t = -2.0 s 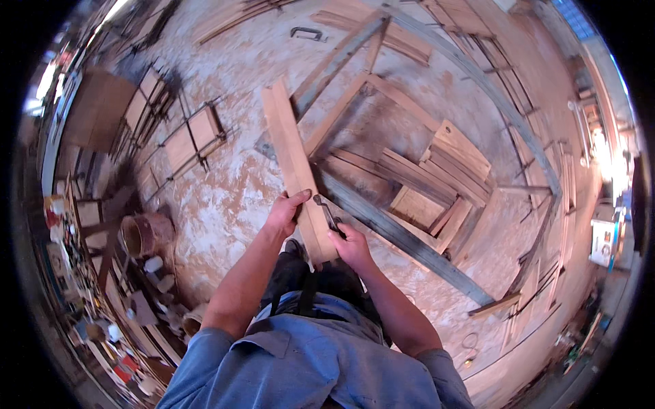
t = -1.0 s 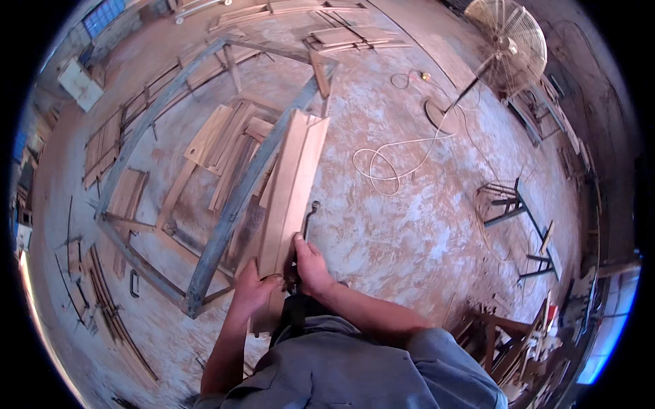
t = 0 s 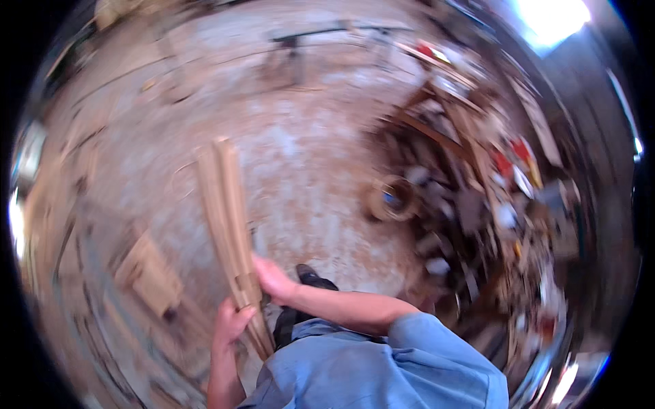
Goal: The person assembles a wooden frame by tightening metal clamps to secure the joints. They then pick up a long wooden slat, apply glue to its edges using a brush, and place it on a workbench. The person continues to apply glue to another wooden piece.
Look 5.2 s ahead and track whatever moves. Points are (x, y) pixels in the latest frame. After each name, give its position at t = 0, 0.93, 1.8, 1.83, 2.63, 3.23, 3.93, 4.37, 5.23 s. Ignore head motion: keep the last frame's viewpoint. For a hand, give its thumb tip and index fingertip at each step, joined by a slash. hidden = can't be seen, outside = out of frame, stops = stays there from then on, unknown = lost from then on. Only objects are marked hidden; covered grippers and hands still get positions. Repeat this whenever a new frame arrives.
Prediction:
bundle of grooved wooden slats: (233, 245) (378, 216) (439, 213) (436, 213) (446, 218) (471, 229) (468, 229) (468, 232) (470, 234)
dark metal wrench: (350, 284) (491, 269) (511, 231) (509, 229) (523, 221) stops
long-handled glue brush: hidden (517, 219) (517, 219) (517, 219) (514, 220) (512, 221) (512, 225) (515, 222) (540, 214)
left hand: (254, 308)/(254, 299) (378, 269)/(365, 260) (447, 255)/(430, 246) (444, 257)/(427, 247) (452, 248)/(433, 237) (477, 253)/(461, 244) (474, 258)/(458, 246) (471, 263)/(457, 250) (471, 265)/(458, 249)
right hand: (252, 253)/(238, 261) (481, 266)/(478, 268) (508, 234)/(506, 236) (507, 232)/(504, 234) (505, 207)/(505, 212) (512, 224)/(508, 224) (512, 225)/(507, 225) (524, 228)/(520, 230) (536, 221)/(533, 220)

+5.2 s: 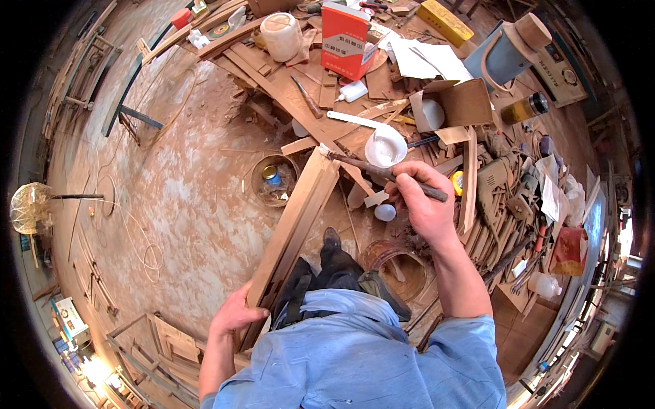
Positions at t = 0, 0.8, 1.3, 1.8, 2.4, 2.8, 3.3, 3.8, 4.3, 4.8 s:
bundle of grooved wooden slats: (288, 243) (287, 248) (285, 248) (283, 255) (279, 260) (278, 263) (277, 262) (279, 270) stops
long-handled glue brush: (384, 173) (380, 182) (389, 184) (388, 177) (374, 187) (378, 179) (370, 193) (374, 159) (395, 156) (376, 176)
left hand: (266, 314)/(265, 280) (267, 316)/(266, 281) (268, 315)/(266, 283) (265, 319)/(263, 287) (256, 330)/(267, 297) (256, 330)/(267, 299) (254, 329)/(265, 298) (247, 336)/(263, 307) (243, 341)/(262, 313) (244, 339)/(265, 313)
right hand: (400, 177)/(393, 174) (395, 183)/(388, 182) (404, 189)/(397, 186) (408, 178)/(401, 177) (392, 190)/(387, 187) (395, 182)/(389, 179) (382, 177)/(376, 185) (398, 125)/(392, 144) (416, 135)/(407, 150) (390, 153)/(384, 169)

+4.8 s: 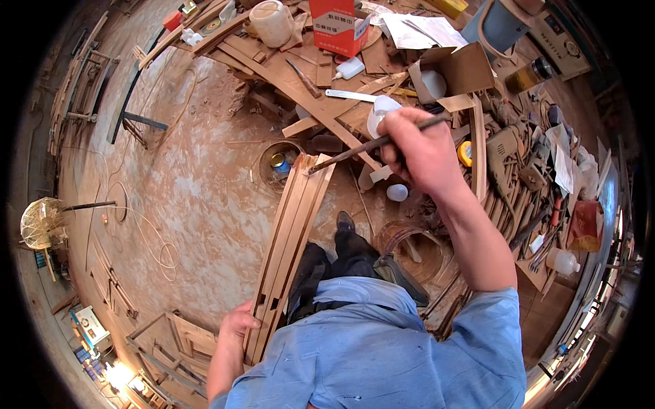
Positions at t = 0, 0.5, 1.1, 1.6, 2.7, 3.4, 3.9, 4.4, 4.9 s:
bundle of grooved wooden slats: (287, 258) (290, 263) (284, 258) (284, 246) (288, 244) (288, 253) (281, 252) stops
long-handled glue brush: (377, 143) (386, 131) (430, 117) (421, 114) (371, 147) (387, 126) (378, 139) (376, 153) (376, 150)
left hand: (254, 327)/(275, 299) (253, 332)/(274, 305) (258, 325)/(274, 296) (264, 316)/(276, 288) (272, 311)/(277, 281) (263, 321)/(272, 293) (253, 319)/(267, 295) (257, 315)/(270, 290) (253, 313)/(270, 291)
right hand: (387, 115)/(383, 134) (421, 98)/(408, 118) (440, 107)/(434, 115) (439, 109)/(434, 112) (377, 134)/(376, 148) (400, 107)/(396, 121) (396, 120)/(390, 130) (390, 144)/(383, 150) (395, 142)/(389, 146)

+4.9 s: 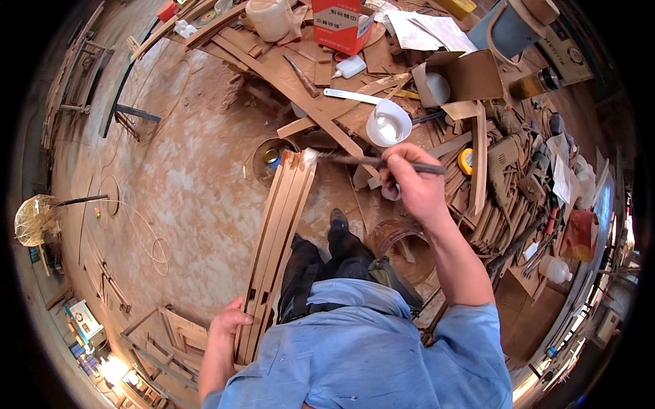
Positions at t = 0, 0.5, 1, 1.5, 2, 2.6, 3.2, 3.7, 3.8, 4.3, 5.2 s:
bundle of grooved wooden slats: (272, 256) (263, 255) (265, 253) (267, 257) (271, 260) (273, 258) (259, 248) (263, 244) (263, 242) (253, 233) (258, 237)
long-handled glue brush: (375, 162) (404, 136) (391, 139) (379, 145) (384, 146) (377, 174) (411, 131) (431, 123) (442, 121) (332, 218) (299, 220)
left hand: (248, 320)/(264, 297) (243, 321)/(264, 301) (246, 322)/(267, 302) (246, 329)/(267, 308) (248, 329)/(267, 307) (248, 325)/(269, 301) (247, 312)/(261, 289) (249, 304)/(264, 285) (251, 298)/(264, 280) (231, 246)/(261, 249) (234, 247)/(264, 251)
right hand: (394, 153)/(388, 157) (403, 135)/(404, 129) (424, 119)/(415, 131) (401, 122)/(397, 134) (401, 131)/(396, 139) (391, 155)/(388, 165) (413, 130)/(414, 126) (457, 117)/(451, 123) (471, 118)/(463, 122) (350, 205)/(344, 207) (296, 219)/(296, 226)

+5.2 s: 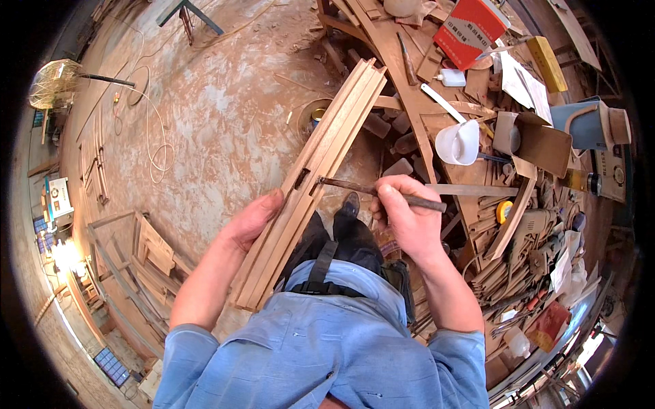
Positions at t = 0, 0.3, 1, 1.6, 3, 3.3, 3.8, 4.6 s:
bundle of grooved wooden slats: (306, 186) (308, 181) (306, 181) (304, 168) (336, 174) (334, 174) (329, 176) (324, 168)
long-handled glue brush: (381, 192) (372, 203) (376, 196) (478, 160) (428, 188) (406, 175) (383, 194) (382, 192)
left hand: (276, 185)/(303, 203) (283, 184)/(305, 200) (282, 182)/(304, 197) (274, 180)/(293, 197) (312, 161)/(331, 187) (308, 167)/(329, 190) (310, 169)/(324, 185) (304, 172)/(315, 186)
right hand: (381, 190)/(373, 196) (368, 203)/(365, 200) (373, 198)/(369, 198) (479, 160)/(480, 156) (446, 177)/(439, 181) (404, 167)/(401, 175) (370, 191)/(373, 191) (367, 194)/(372, 188)

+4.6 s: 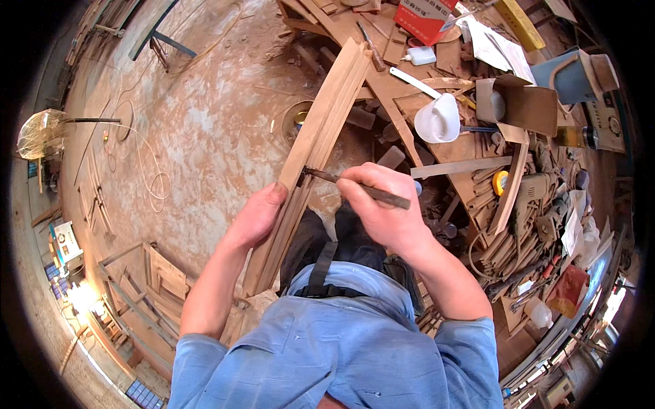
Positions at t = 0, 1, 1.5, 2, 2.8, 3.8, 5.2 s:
bundle of grooved wooden slats: (302, 172) (257, 182) (199, 248) (202, 338) (186, 346) hidden hidden
long-handled glue brush: (354, 186) (464, 134) hidden hidden hidden hidden hidden
left hand: (281, 180)/(297, 191) (224, 185)/(268, 190) (183, 252)/(211, 244) (199, 346)/(211, 329) (209, 363)/(204, 364) (209, 330)/(211, 323) outside
right hand: (339, 191)/(343, 184) (486, 132)/(479, 136) (281, 190)/(283, 180) (161, 320)/(169, 320) (185, 294)/(192, 284) (367, 302)/(360, 303) outside

